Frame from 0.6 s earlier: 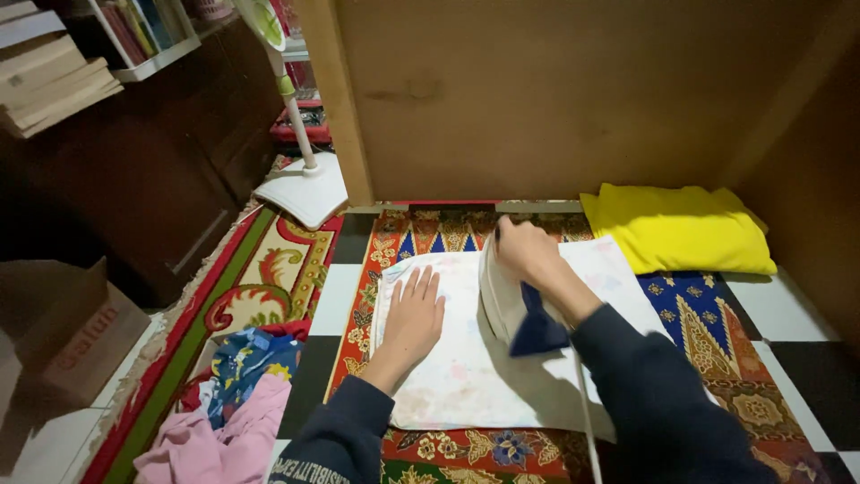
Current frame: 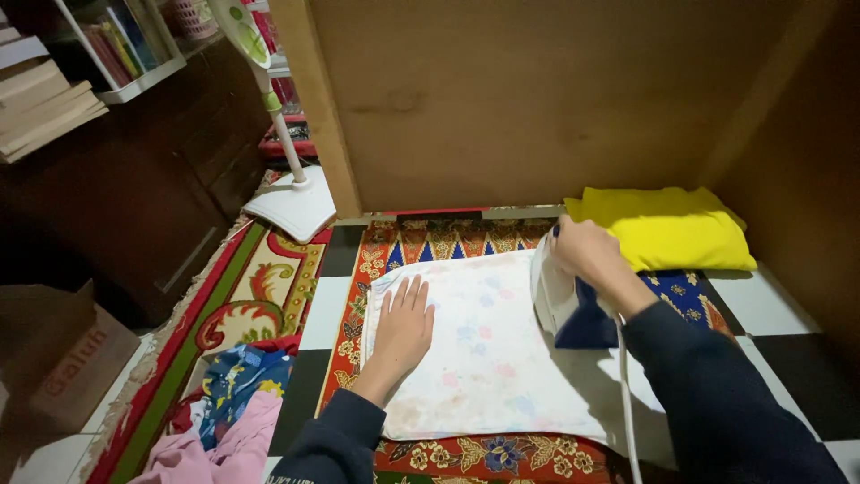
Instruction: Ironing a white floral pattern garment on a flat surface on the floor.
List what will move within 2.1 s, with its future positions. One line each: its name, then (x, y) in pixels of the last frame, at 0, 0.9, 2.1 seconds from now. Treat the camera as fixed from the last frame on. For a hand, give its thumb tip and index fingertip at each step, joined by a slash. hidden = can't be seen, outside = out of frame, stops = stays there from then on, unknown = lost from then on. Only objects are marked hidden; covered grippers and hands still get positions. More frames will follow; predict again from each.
white and blue clothes iron: (570, 293) (707, 429) (802, 357)
right hand: (552, 238)/(565, 232) (669, 401)/(633, 357) outside/(844, 341)

